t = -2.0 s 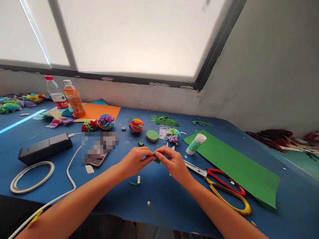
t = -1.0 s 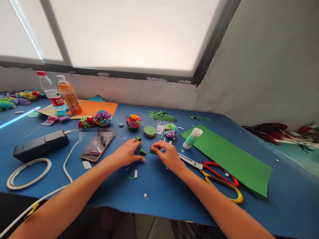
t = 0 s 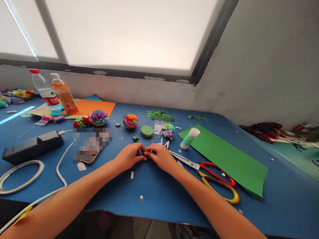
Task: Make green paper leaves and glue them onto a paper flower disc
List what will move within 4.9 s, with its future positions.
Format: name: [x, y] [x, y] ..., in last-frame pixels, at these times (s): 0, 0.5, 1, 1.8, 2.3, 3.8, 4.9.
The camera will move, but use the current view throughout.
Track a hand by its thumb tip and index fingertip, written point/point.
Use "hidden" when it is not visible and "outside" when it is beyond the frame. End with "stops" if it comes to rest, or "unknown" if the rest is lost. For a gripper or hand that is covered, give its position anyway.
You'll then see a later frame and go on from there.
green paper leaf cluster: [148, 155] [157, 145] [152, 148] [148, 154] [150, 154] [146, 150] [150, 162]
small folded green paper leaf: [140, 153] [150, 145] [148, 147] hidden hidden hidden hidden
left hand: [146, 157]/[145, 154] [146, 147]/[143, 139] [143, 146]/[143, 130] [148, 150]/[145, 133] [149, 151]/[147, 142] [147, 145]/[148, 148] [151, 160]/[144, 153]
right hand: [146, 152]/[144, 155] [156, 139]/[154, 141] [152, 142]/[151, 144] [152, 144]/[150, 146] [151, 146]/[150, 147] [147, 147]/[146, 147] [150, 153]/[145, 152]

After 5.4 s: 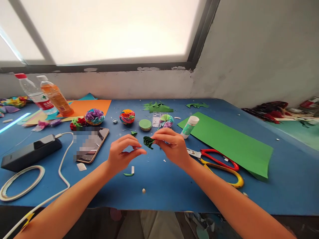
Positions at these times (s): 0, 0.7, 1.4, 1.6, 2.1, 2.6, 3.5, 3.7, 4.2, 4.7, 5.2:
green paper leaf cluster: [149, 142] [148, 146] [147, 143] [147, 145] [147, 145] [148, 141] [145, 155] [148, 159] [145, 144] [147, 145] [152, 141]
left hand: [146, 148]/[139, 146] [146, 148]/[143, 144] [144, 143]/[147, 143] [146, 145]/[146, 145] [147, 145]/[145, 145] [147, 141]/[148, 141] [143, 143]/[142, 146] [146, 157]/[146, 156] [144, 141]/[147, 144] [144, 144]/[147, 148] [136, 134]/[135, 132]
right hand: [154, 138]/[148, 138] [154, 142]/[147, 143] [154, 139]/[148, 140] [153, 141]/[147, 143] [152, 140]/[146, 143] [153, 138]/[147, 139] [150, 148]/[144, 151] [150, 150]/[142, 154] [145, 142]/[143, 140] [146, 142]/[144, 142] [151, 135]/[148, 137]

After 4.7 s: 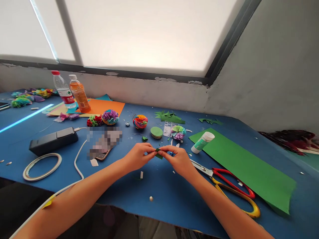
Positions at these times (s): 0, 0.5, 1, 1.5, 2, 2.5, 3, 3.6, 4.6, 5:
green paper leaf cluster: [159, 154] [164, 151] [163, 151] [163, 152] [165, 149] [163, 154] [162, 155] [159, 153] stops
small folded green paper leaf: [145, 139] [145, 139] [150, 141] [153, 143] [153, 141] [157, 144] [157, 145] hidden hidden hidden
left hand: [157, 153]/[158, 157] [147, 141]/[146, 139] [145, 145]/[148, 147] [149, 144]/[150, 145] [151, 142]/[153, 141] [157, 145]/[156, 145] [156, 145]/[158, 147] [159, 150]/[160, 149] stops
right hand: [159, 151]/[156, 151] [164, 145]/[160, 146] [164, 147]/[160, 148] [162, 148]/[159, 149] [164, 145]/[160, 145] [163, 151]/[158, 153] [162, 149]/[159, 150] [160, 147]/[158, 145] stops

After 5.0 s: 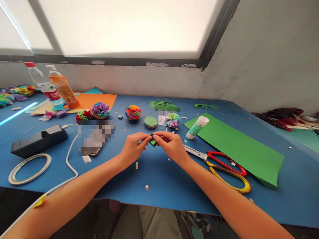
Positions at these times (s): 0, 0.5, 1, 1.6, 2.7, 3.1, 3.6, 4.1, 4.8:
green paper leaf cluster: [153, 141] [152, 141] [153, 145] [157, 158] [156, 143] [159, 141] [157, 141] [155, 140] [156, 148]
left hand: [152, 138]/[154, 140] [150, 138]/[154, 138] [154, 143]/[153, 145] [160, 157]/[155, 158] [156, 148]/[150, 143] [155, 145]/[157, 144] [156, 145]/[156, 144] [153, 140]/[155, 138] [158, 149]/[152, 147]
right hand: [154, 136]/[151, 136] [155, 137]/[151, 138] [155, 141]/[151, 143] [159, 149]/[151, 151] [164, 139]/[157, 142] [165, 137]/[158, 140] [163, 136]/[157, 139] [163, 137]/[157, 139] [161, 141]/[155, 145]

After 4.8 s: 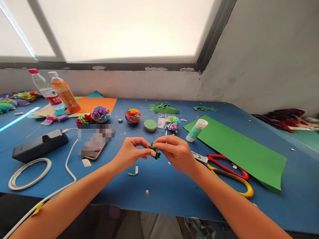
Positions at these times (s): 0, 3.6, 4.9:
green paper leaf cluster: [155, 152] [144, 150] [145, 151]
small white paper scrap: [87, 163] [87, 163] [97, 181]
left hand: [157, 153]/[151, 151] outside [33, 182]/[37, 176]
right hand: [160, 145]/[154, 148] [147, 147]/[145, 150] [95, 211]/[91, 191]

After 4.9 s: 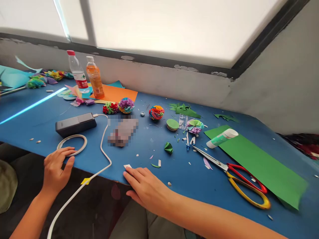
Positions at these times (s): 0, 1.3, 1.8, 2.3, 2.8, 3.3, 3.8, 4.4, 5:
white tape roll: [72, 145] hidden [187, 213] [182, 131] [185, 139] [192, 146] [193, 148] [190, 149] [190, 150]
right hand: [128, 192]/[124, 175] outside unknown

